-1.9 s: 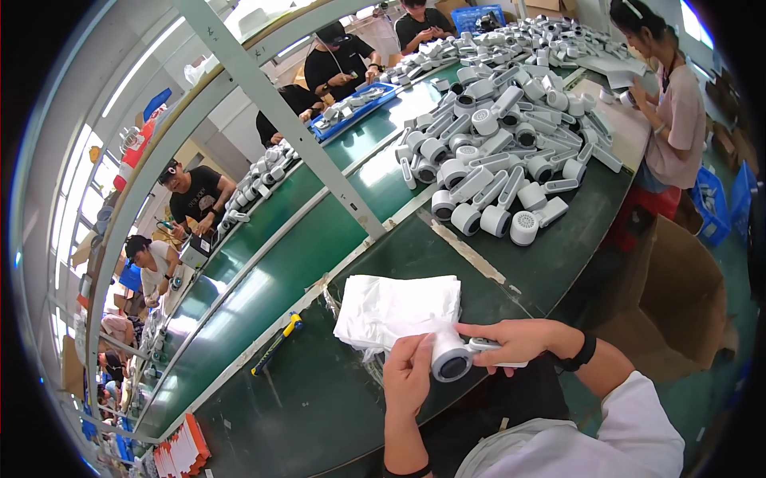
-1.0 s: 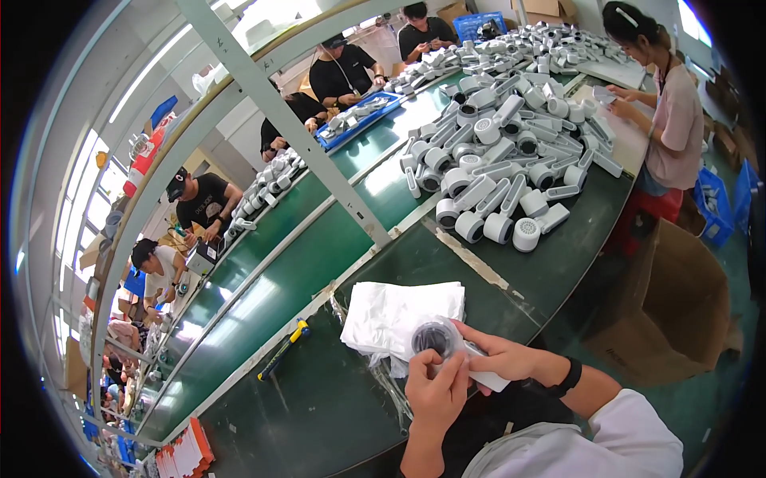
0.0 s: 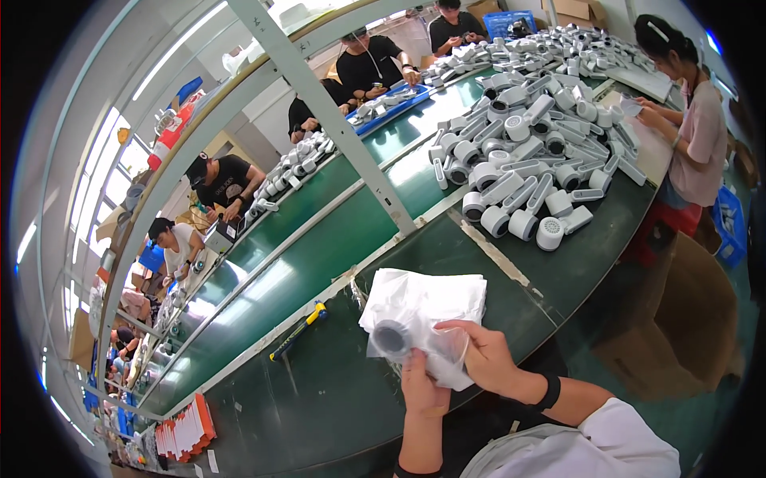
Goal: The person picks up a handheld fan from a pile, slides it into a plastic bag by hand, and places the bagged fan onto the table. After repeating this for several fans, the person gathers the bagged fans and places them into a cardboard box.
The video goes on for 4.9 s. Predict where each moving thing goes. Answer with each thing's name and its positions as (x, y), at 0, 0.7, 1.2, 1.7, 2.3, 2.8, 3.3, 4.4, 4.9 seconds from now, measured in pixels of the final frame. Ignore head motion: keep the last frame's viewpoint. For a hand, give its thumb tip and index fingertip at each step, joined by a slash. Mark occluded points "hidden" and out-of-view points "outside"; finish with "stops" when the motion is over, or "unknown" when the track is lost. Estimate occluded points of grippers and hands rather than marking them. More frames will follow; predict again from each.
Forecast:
white handheld fan: (413, 351) (286, 398) stops
white handheld fan: (560, 228) (560, 228) (560, 228) (564, 231) (566, 250) (527, 278) (526, 281) (483, 286) (486, 294)
clear plastic bag: (416, 349) (286, 397) (283, 402) stops
clear plastic bag: hidden hidden hidden hidden hidden (429, 304) (432, 303) (427, 321) (434, 320)
left hand: (413, 347)/(420, 333) (303, 412)/(284, 407) (313, 412)/(296, 408) (347, 406)/(337, 403) (346, 407)/(336, 403) (465, 338)/(460, 324) (460, 324)/(456, 320) (447, 328)/(437, 317) (438, 329)/(434, 317)
right hand: (455, 335)/(445, 325) (459, 390)/(460, 386) (461, 390)/(461, 386) (576, 241)/(572, 217) (574, 266)/(576, 244) (523, 292)/(520, 294) (518, 300)/(518, 297) (465, 320)/(471, 303) (475, 325)/(485, 303)

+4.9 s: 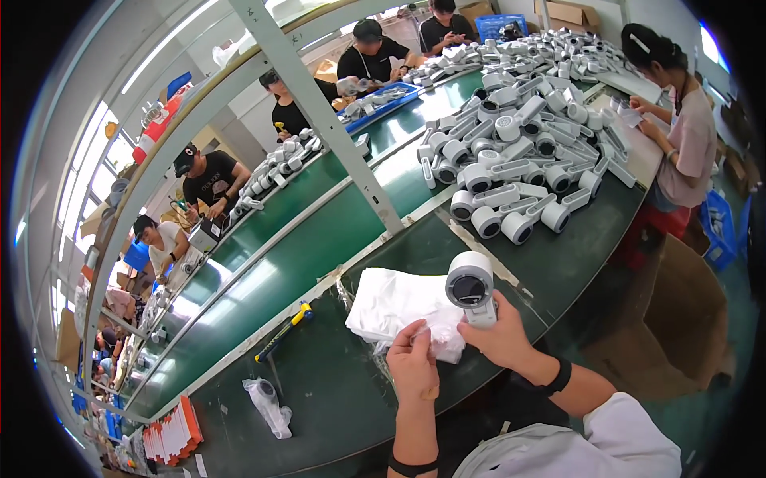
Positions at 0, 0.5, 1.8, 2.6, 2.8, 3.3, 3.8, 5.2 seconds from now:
white handheld fan: (474, 294) (487, 350) (469, 316) (466, 308) (469, 306) (408, 342) (288, 389) (287, 400)
clear plastic bag: (421, 320) (437, 318) (437, 298) (456, 294) (470, 300) (417, 342) (289, 390) (288, 402)
left hand: (425, 329)/(421, 318) (442, 326)/(442, 316) (451, 330)/(452, 327) (481, 346)/(485, 338) (492, 365)/(491, 355) (410, 341)/(413, 329) (307, 401)/(286, 395) (370, 396)/(357, 390)
right hand: (463, 325)/(473, 303) (498, 357)/(494, 302) (474, 326)/(474, 284) (472, 325)/(475, 280) (472, 313)/(473, 282) (447, 344)/(435, 326) (451, 381)/(450, 376) (578, 223)/(568, 202)

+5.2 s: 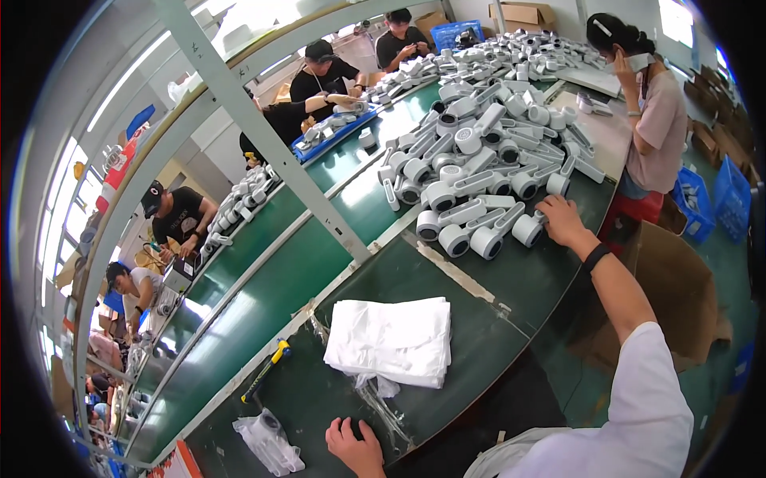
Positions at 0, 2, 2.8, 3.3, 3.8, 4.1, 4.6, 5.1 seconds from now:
white handheld fan: (535, 223) (431, 312) (440, 316) (475, 324) (464, 369) (453, 360) (458, 376) (444, 356)
left hand: (362, 425)/(348, 420) (415, 351)/(412, 344) (412, 351)/(405, 348) (399, 347)/(400, 344) (418, 353)/(418, 349) (411, 360)/(410, 355) (418, 350)/(415, 345) (412, 357)/(408, 352)
right hand: (552, 227)/(539, 207) (423, 344)/(431, 328) (439, 342)/(446, 317) (470, 353)/(474, 321) (479, 379)/(453, 335) (469, 373)/(446, 342) (471, 381)/(447, 338) (458, 370)/(434, 335)

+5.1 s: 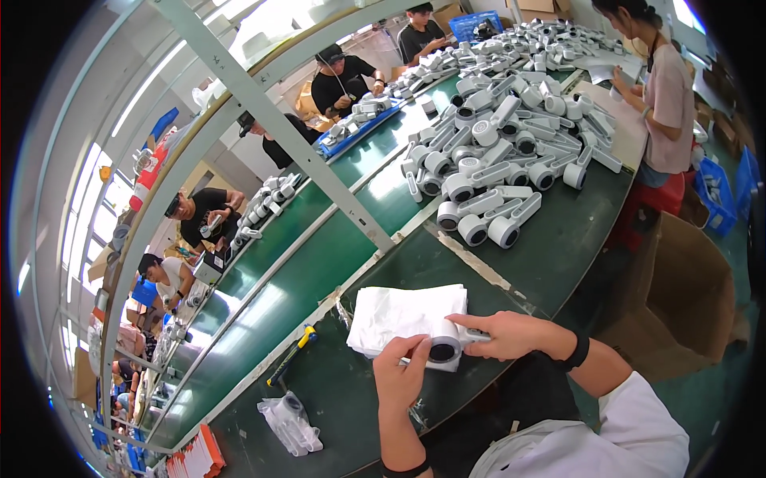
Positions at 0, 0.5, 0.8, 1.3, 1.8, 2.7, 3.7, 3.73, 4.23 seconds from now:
white handheld fan: (458, 342) (452, 359) (449, 345) (451, 336) (449, 337) (454, 321) (426, 346) (424, 346) (393, 361)
clear plastic bag: (415, 326) (412, 328) (410, 327) (422, 325) (422, 321) (435, 302) (423, 338) (421, 338) (393, 347)
left hand: (427, 341)/(424, 337) (425, 335)/(424, 332) (423, 342)/(421, 338) (442, 345)/(436, 343) (425, 340)/(420, 340) (426, 346)/(424, 345) (433, 351)/(433, 340) (431, 351)/(431, 339) (403, 356)/(413, 344)
right hand: (470, 356)/(449, 322) (470, 364)/(446, 317) (466, 352)/(448, 322) (460, 347)/(458, 316) (460, 347)/(456, 318) (462, 327)/(446, 323) (445, 346)/(434, 328) (446, 344)/(433, 328) (449, 338)/(449, 334)

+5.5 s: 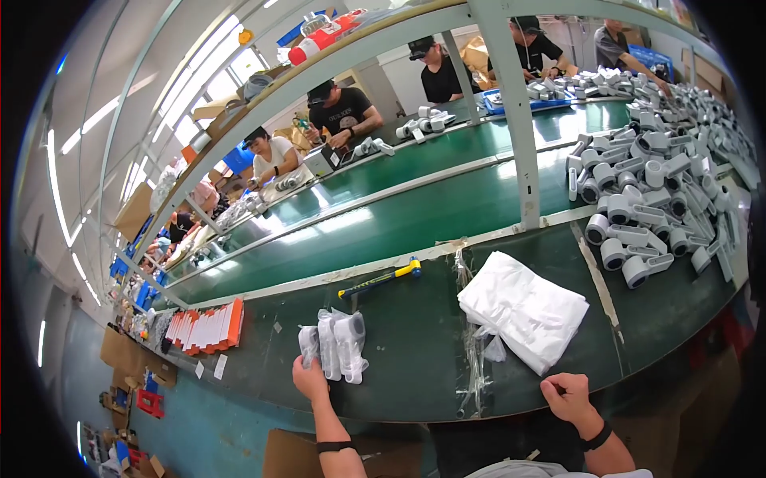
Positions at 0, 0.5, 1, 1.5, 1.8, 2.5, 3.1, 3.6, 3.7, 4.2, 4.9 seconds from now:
white handheld fan: (645, 268) (645, 268) (639, 271) (639, 295) (611, 333) (567, 302) (575, 308) (599, 348) (578, 367) (567, 363) (566, 342)
clear plastic bag: (523, 308) (523, 308) (523, 308) (523, 308) (526, 308) (528, 312) (529, 312) (530, 310) (534, 310) (531, 316) (552, 325)
left hand: (314, 358)/(302, 357) (380, 371)/(371, 359) (437, 378)/(429, 367) (538, 349)/(539, 335) (548, 339)/(547, 333) (542, 327)/(541, 322) (538, 325)/(535, 315) (543, 329)/(542, 321) (550, 330)/(550, 322) (533, 346)/(535, 337) (569, 366)/(576, 360)
right hand: (543, 383)/(545, 384) (553, 382)/(553, 381) (651, 278)/(654, 256) (632, 324)/(636, 306) (604, 356)/(608, 336) (552, 329)/(571, 308) (562, 333)/(577, 315) (585, 369)/(596, 339) (585, 380)/(594, 337) (575, 370)/(573, 324) (570, 356)/(586, 320)

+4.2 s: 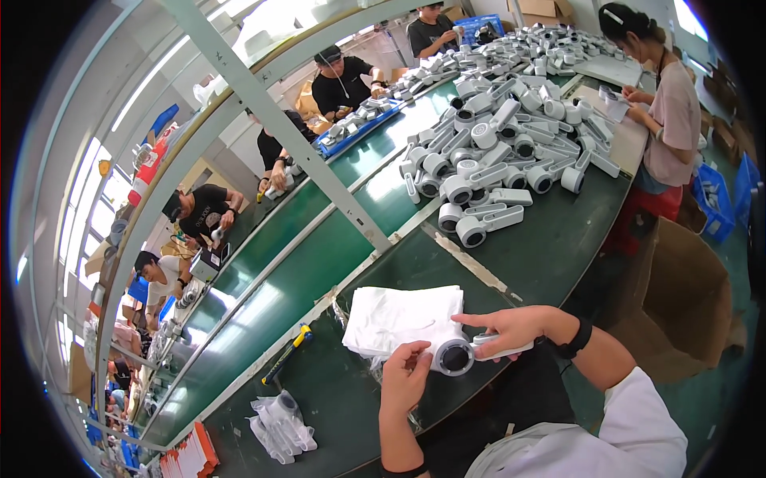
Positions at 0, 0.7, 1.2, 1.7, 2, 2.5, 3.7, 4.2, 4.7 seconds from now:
white handheld fan: (469, 351) (459, 334) (453, 339) (468, 313) (465, 310) (421, 348) (246, 459) (259, 444) (256, 434)
clear plastic bag: (414, 329) (432, 329) (431, 327) (452, 302) (460, 312) (421, 345) (244, 459) (257, 442) (256, 434)
left hand: (429, 353)/(428, 344) (468, 355)/(470, 347) (469, 351)/(474, 347) (458, 349)/(454, 342) (463, 358)/(460, 354) (426, 351)/(433, 344) (267, 471)/(257, 472) (275, 452)/(268, 453) (369, 420)/(364, 416)
right hand: (476, 355)/(458, 315) (469, 344)/(470, 304) (467, 347)/(466, 299) (471, 320)/(465, 304) (467, 310)/(465, 305) (448, 343)/(434, 334) (460, 384)/(462, 382) (461, 384)/(464, 383) (499, 291)/(499, 283)

